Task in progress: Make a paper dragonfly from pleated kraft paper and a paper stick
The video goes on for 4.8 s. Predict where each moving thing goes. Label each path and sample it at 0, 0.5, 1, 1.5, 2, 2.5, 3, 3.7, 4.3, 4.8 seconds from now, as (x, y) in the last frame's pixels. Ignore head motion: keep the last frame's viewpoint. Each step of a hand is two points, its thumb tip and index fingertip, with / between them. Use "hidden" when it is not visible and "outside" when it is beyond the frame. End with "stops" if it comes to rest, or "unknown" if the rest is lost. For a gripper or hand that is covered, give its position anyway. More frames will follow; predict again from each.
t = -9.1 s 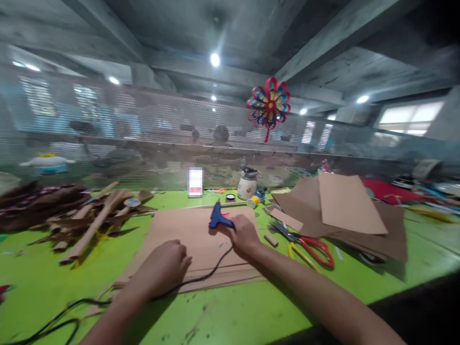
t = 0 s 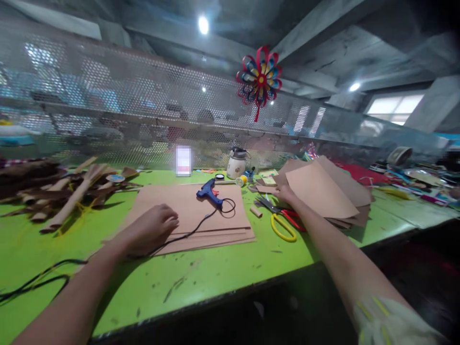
small kraft paper rectangle: hidden hidden (265, 175) (207, 214) (208, 220) (205, 216) (203, 207) stops
left hand: (180, 220)/(178, 227) (179, 220)/(177, 227) (180, 217)/(179, 214) (191, 213)/(192, 217) (197, 226)/(204, 217) (197, 228)/(205, 208) (198, 227)/(205, 212) (205, 221)/(206, 223) (208, 228)/(212, 219) (208, 227)/(209, 211)

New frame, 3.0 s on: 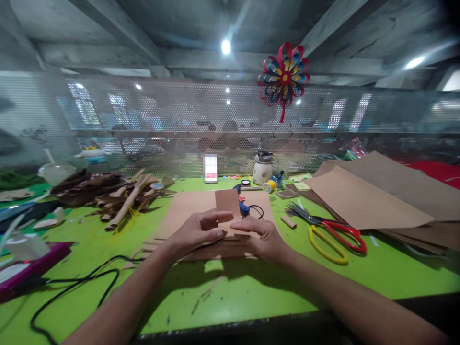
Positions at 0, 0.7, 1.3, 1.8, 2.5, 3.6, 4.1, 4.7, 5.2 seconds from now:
small kraft paper rectangle: (229, 212) (230, 214) (229, 214) (231, 214) (233, 217) (235, 216) stops
left hand: (225, 234)/(232, 218) (231, 227)/(233, 229) (235, 235)/(239, 225) (234, 234)/(235, 216) (234, 233)/(236, 211) (237, 232)/(238, 237) stops
right hand: (240, 238)/(232, 229) (239, 227)/(242, 239) (240, 227)/(240, 238) (239, 228)/(242, 239) (239, 227)/(245, 220) (240, 227)/(246, 230) (241, 227)/(246, 232) (238, 234)/(238, 232) (237, 233)/(237, 232)

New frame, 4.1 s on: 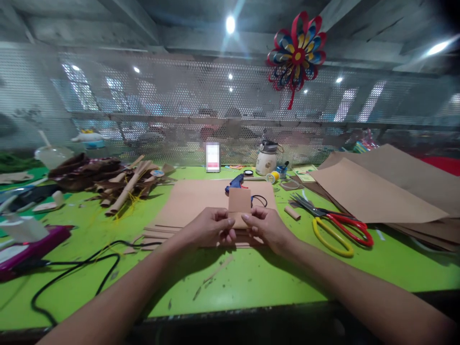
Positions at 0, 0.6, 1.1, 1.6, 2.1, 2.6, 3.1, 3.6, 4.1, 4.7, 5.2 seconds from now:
left hand: (239, 222)/(237, 227) (240, 223)/(236, 227) (240, 219)/(239, 227) (245, 222)/(241, 222) (238, 207)/(238, 223) (239, 210)/(236, 222) (242, 213)/(240, 220) (242, 216)/(241, 219) (244, 216)/(244, 216) (245, 218)/(244, 210) (242, 210)/(244, 225)
right hand: (244, 217)/(248, 221) (240, 223)/(240, 221) (239, 223)/(239, 221) (246, 218)/(243, 218) (241, 218)/(242, 221) (244, 213)/(244, 221) (243, 219)/(245, 222) (243, 218)/(244, 219) (242, 219)/(242, 217) (244, 215)/(249, 221) (244, 216)/(250, 221)

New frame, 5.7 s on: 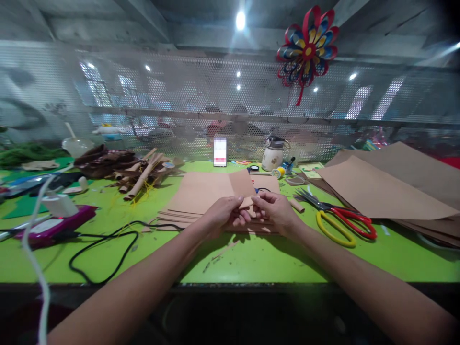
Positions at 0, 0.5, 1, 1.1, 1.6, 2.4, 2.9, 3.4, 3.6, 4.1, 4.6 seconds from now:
left hand: (246, 198)/(250, 210) (254, 202)/(256, 211) (255, 202)/(256, 209) (255, 203)/(255, 209) (251, 199)/(255, 213) (248, 200)/(250, 214) (251, 202)/(252, 214) (253, 207)/(253, 219) (253, 211)/(253, 216) (254, 216)/(254, 214) (253, 212)/(253, 215)
right hand: (254, 199)/(255, 203) (253, 198)/(257, 204) (253, 199)/(256, 205) (252, 200)/(256, 205) (250, 201)/(253, 210) (250, 202)/(255, 211) (250, 202)/(258, 211) (249, 204)/(257, 212) (249, 205)/(257, 213) (250, 204)/(258, 212) (250, 203)/(255, 211)

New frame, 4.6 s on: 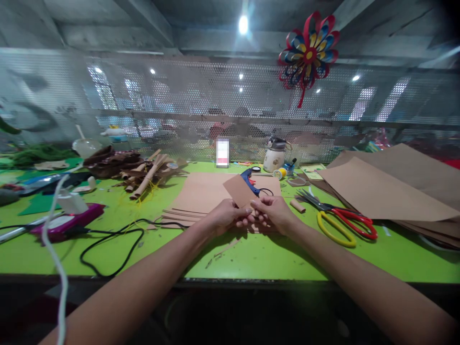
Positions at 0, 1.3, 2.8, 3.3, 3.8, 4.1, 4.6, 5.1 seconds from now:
small kraft paper rectangle: (240, 192) (244, 187) (249, 181) (249, 179) (234, 142) (235, 154) (235, 163) (211, 143)
yellow-handled scissors: (324, 215) (324, 215) (324, 215) (324, 215) (324, 215) (322, 216) (341, 206) (263, 198)
left hand: (255, 211)/(254, 214) (254, 208)/(253, 214) (245, 197)/(244, 204) (243, 192)/(243, 198) (230, 161)/(230, 164) (231, 168)/(231, 171) (231, 175)/(230, 180) (209, 160)/(209, 164)
right hand: (251, 202)/(256, 210) (255, 199)/(261, 207) (251, 197)/(253, 209) (255, 192)/(253, 206) unknown

